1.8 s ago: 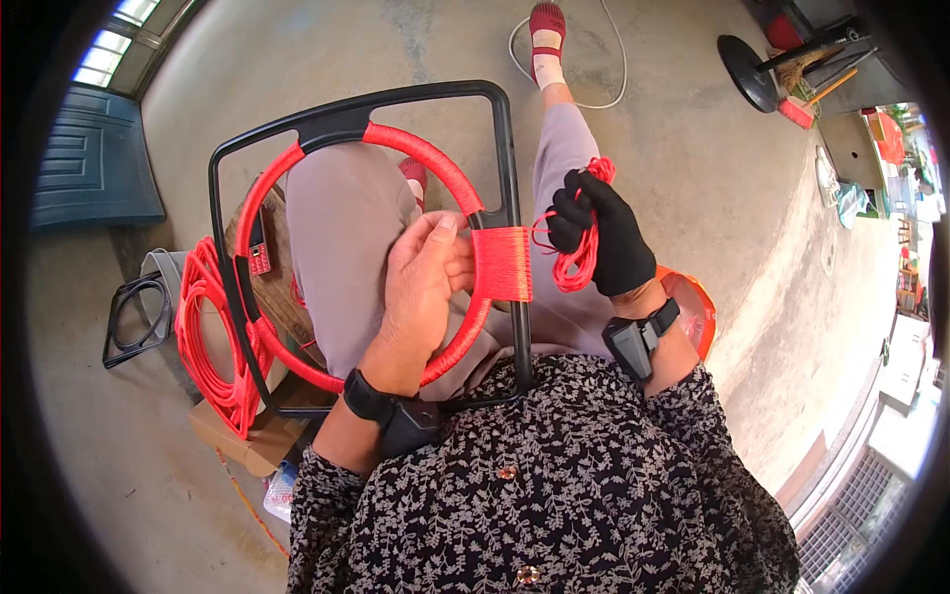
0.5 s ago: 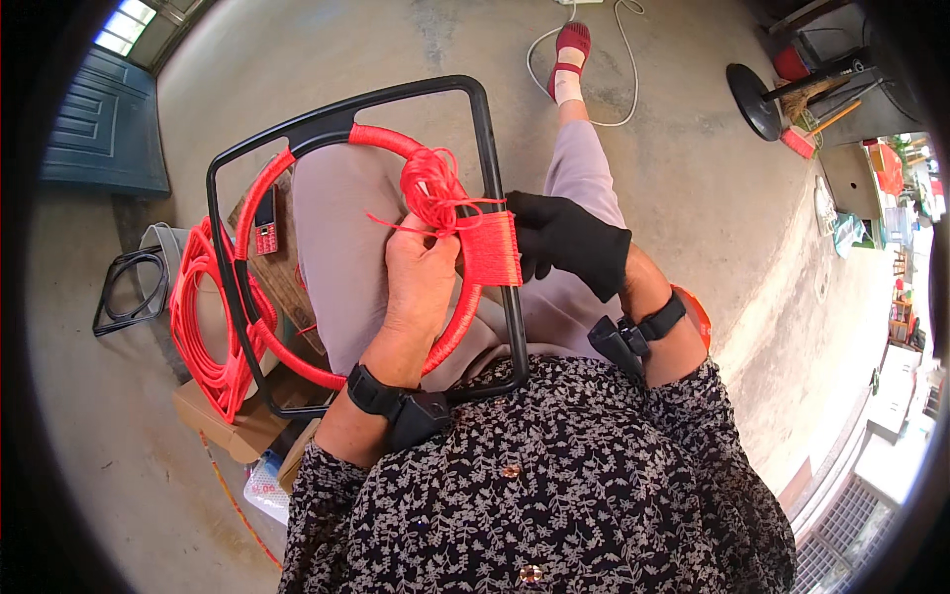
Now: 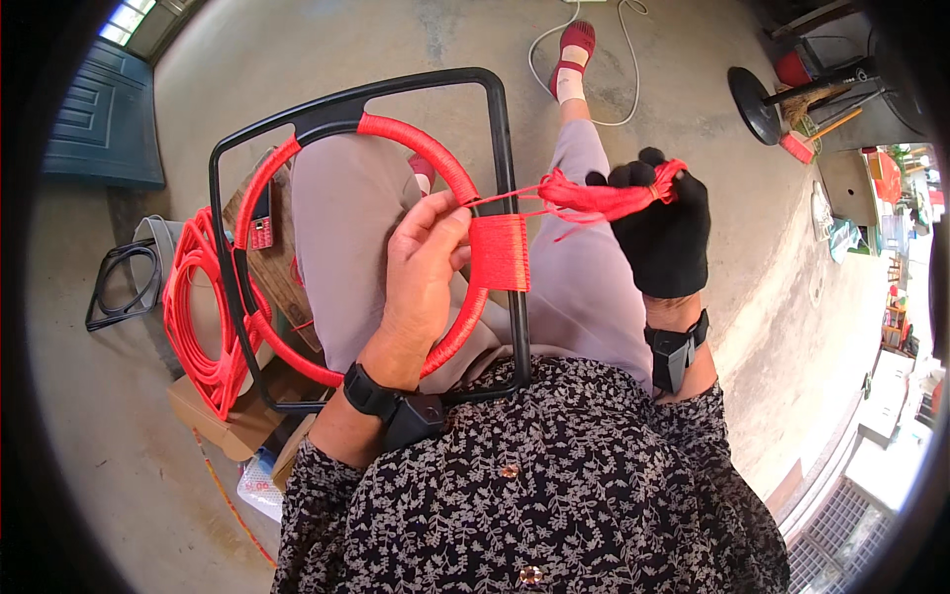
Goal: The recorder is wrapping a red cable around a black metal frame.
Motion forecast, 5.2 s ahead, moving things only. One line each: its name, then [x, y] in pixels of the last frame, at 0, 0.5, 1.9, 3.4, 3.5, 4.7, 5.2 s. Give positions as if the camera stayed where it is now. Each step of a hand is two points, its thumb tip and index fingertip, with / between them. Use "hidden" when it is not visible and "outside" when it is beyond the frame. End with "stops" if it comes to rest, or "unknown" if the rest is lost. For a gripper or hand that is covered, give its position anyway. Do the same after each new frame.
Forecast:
bundle of red cable: [606, 195] [573, 234] [531, 271] [542, 249] [557, 248] [583, 223] [506, 182]
left hand: [458, 213]/[465, 195] [460, 220]/[465, 207] [465, 225]/[475, 213] [458, 209]/[464, 198] [457, 210]/[465, 198] [455, 206]/[463, 208] [430, 200]/[459, 202]
right hand: [683, 176]/[657, 157] [548, 239]/[542, 221] [493, 247]/[480, 204] [521, 215]/[517, 234] [536, 216]/[530, 236] [590, 165]/[567, 180] [520, 185]/[510, 140]

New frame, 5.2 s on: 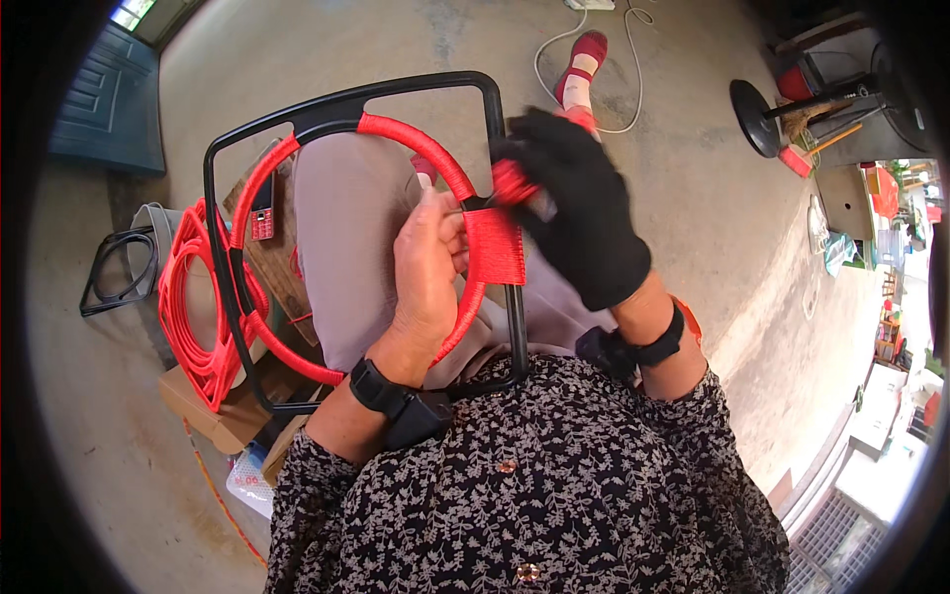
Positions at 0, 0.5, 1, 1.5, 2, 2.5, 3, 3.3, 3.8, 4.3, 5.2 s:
bundle of red cable: [514, 181] [449, 169] [578, 174] [648, 217] [605, 231] [578, 231] [705, 230] [733, 243] [546, 279] [430, 220] [633, 214]
left hand: [436, 197]/[464, 200] [445, 210]/[456, 195] [452, 207]/[464, 198] [457, 210]/[463, 199] [462, 208]/[469, 201] [485, 213]/[492, 213] [504, 228]/[520, 222] [503, 226]/[519, 220] [463, 216]/[477, 205] [436, 215]/[426, 184] [472, 215]/[481, 216]
right hand: [526, 186]/[520, 140] [513, 214]/[497, 216] [636, 187]/[601, 167] [676, 180]/[648, 159] [611, 187]/[588, 198] [585, 167]/[570, 198] [727, 209]/[704, 196] [753, 230]/[734, 217] [506, 273]/[495, 237] [504, 210]/[528, 137] [642, 208]/[640, 200]

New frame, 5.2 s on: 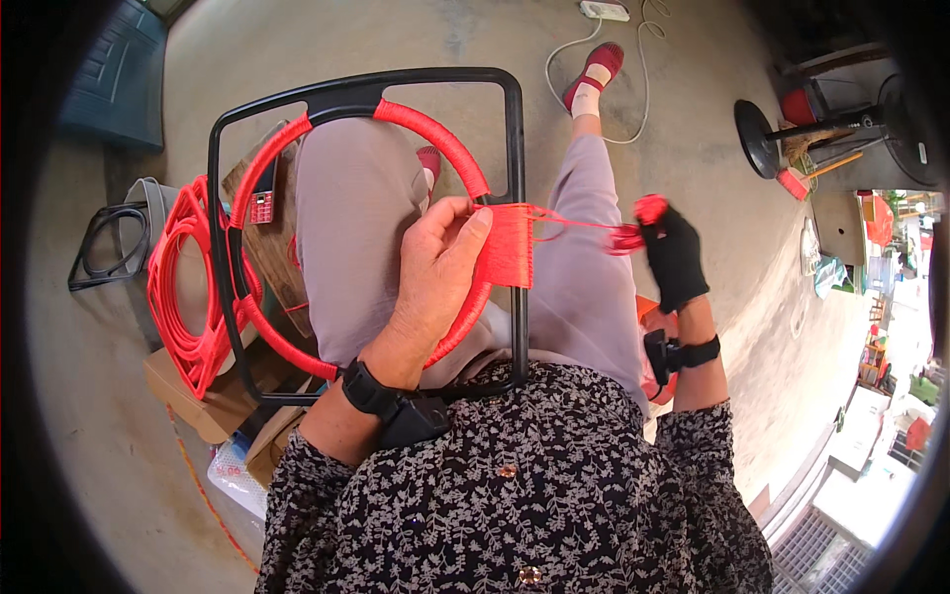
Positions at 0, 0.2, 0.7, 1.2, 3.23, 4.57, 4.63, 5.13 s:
bundle of red cable: [635, 226] [707, 231] [549, 258] [634, 216] [757, 203] [604, 241] [620, 245] [719, 259]
left hand: [482, 214]/[490, 216] [477, 210]/[484, 209] [468, 197]/[472, 194] [470, 199]/[481, 196] [473, 199]/[480, 184] [483, 205]/[479, 203] [480, 204]/[477, 202] [500, 209]/[500, 205]
right hand: [645, 220]/[643, 212] [713, 214]/[708, 209] [542, 208]/[519, 220] [661, 171]/[654, 184] [566, 25]/[558, 18] [582, 217]/[576, 229] [618, 201]/[598, 203] [716, 199]/[704, 186]

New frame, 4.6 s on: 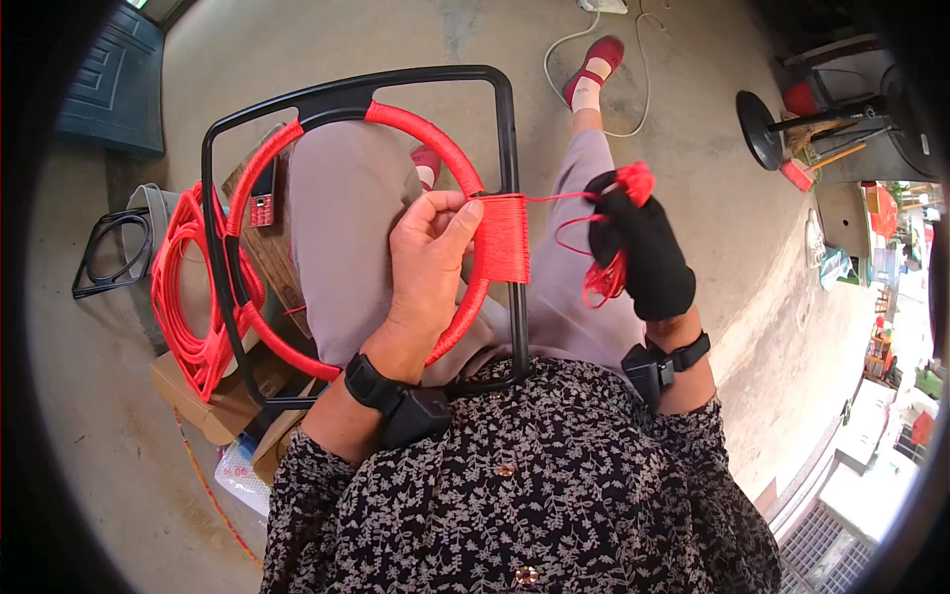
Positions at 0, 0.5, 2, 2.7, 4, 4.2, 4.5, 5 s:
bundle of red cable: [616, 241] [721, 251] [442, 203] [417, 186] [452, 255] [467, 227] [587, 180] [667, 182]
left hand: [473, 203]/[471, 202] [493, 208]/[494, 204] [480, 218]/[494, 211] [488, 237]/[495, 220] [412, 202]/[448, 176] [425, 206]/[433, 174] [461, 218]/[443, 185] [472, 216]/[464, 208]
right hand: [613, 196]/[593, 199] [716, 190]/[704, 177] [533, 198]/[522, 206] [556, 168]/[531, 148] [471, 282]/[471, 252] [488, 226]/[487, 200] [636, 157]/[633, 145] [660, 160]/[636, 143]

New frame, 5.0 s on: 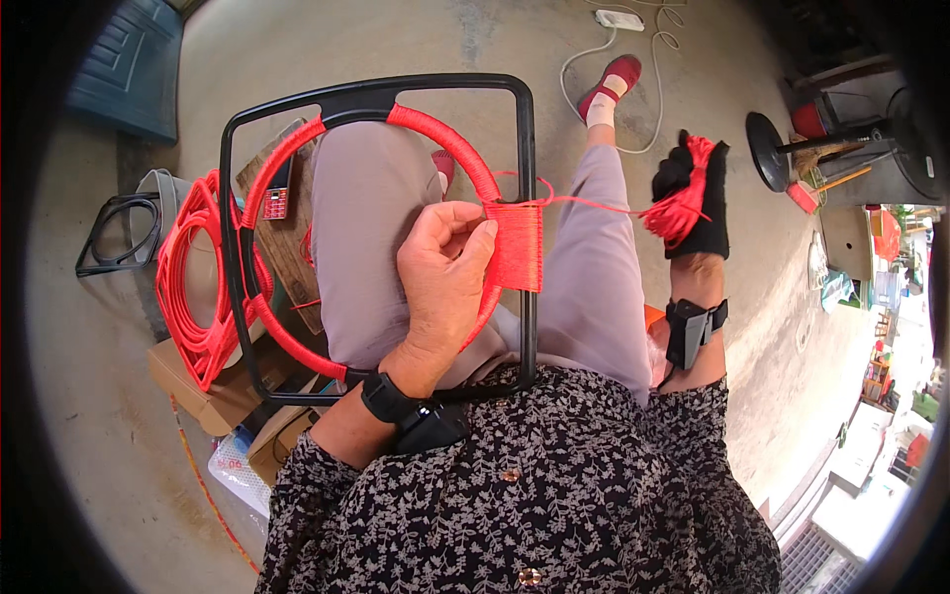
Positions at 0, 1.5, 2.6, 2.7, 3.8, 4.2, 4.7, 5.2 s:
bundle of red cable: [681, 200] [561, 241] [561, 247] [561, 247] [678, 263] [662, 257] [564, 258] [584, 230]
left hand: [493, 222]/[485, 213] [488, 234]/[478, 221] [480, 216]/[482, 219] [479, 215]/[483, 217] [473, 209]/[484, 211] [478, 213]/[481, 204] [477, 213]/[480, 210] [486, 221]/[473, 214]
right hand: [676, 179]/[653, 161] [536, 213]/[533, 225] [535, 218]/[533, 224] [535, 218]/[533, 224] [692, 211]/[670, 205] [676, 201]/[650, 198] [546, 229]/[534, 236] [599, 169]/[588, 185]

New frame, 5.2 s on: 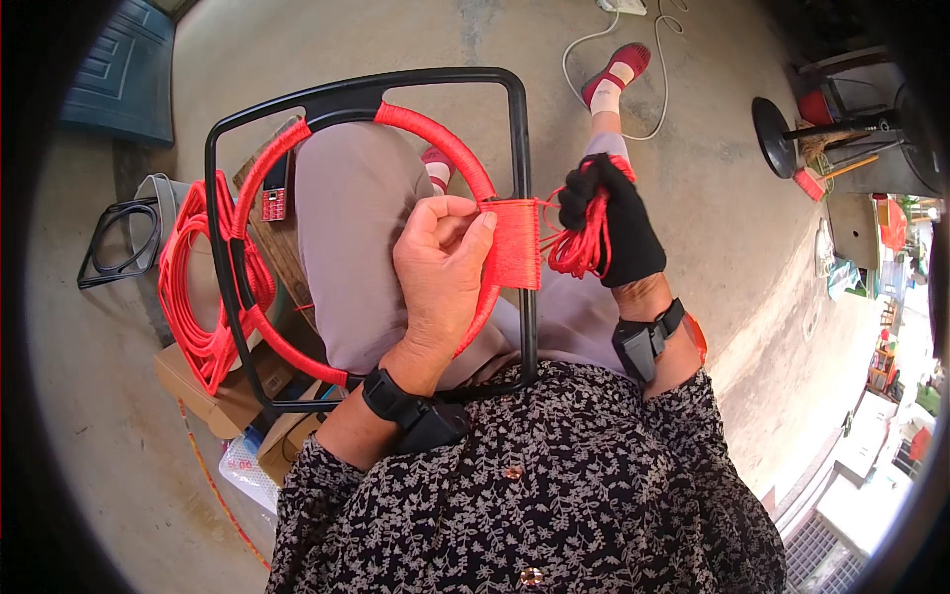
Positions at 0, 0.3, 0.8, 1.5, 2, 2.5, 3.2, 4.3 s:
bundle of red cable: [591, 223] [555, 213] [560, 219] [590, 239] [703, 268] [703, 248] [516, 169] [424, 181]
left hand: [489, 217]/[475, 209] [488, 218]/[473, 211] [494, 219]/[483, 213] [521, 226]/[538, 222] [518, 227]/[533, 221] [511, 223]/[527, 217] [454, 195]/[472, 184] [472, 201]/[483, 194]
right hand: [606, 159]/[594, 176] [525, 180]/[521, 187] [538, 181]/[526, 187] [597, 179]/[588, 198] [712, 216]/[684, 212] [736, 211]/[706, 208] [477, 243]/[463, 175] [513, 227]/[493, 201]

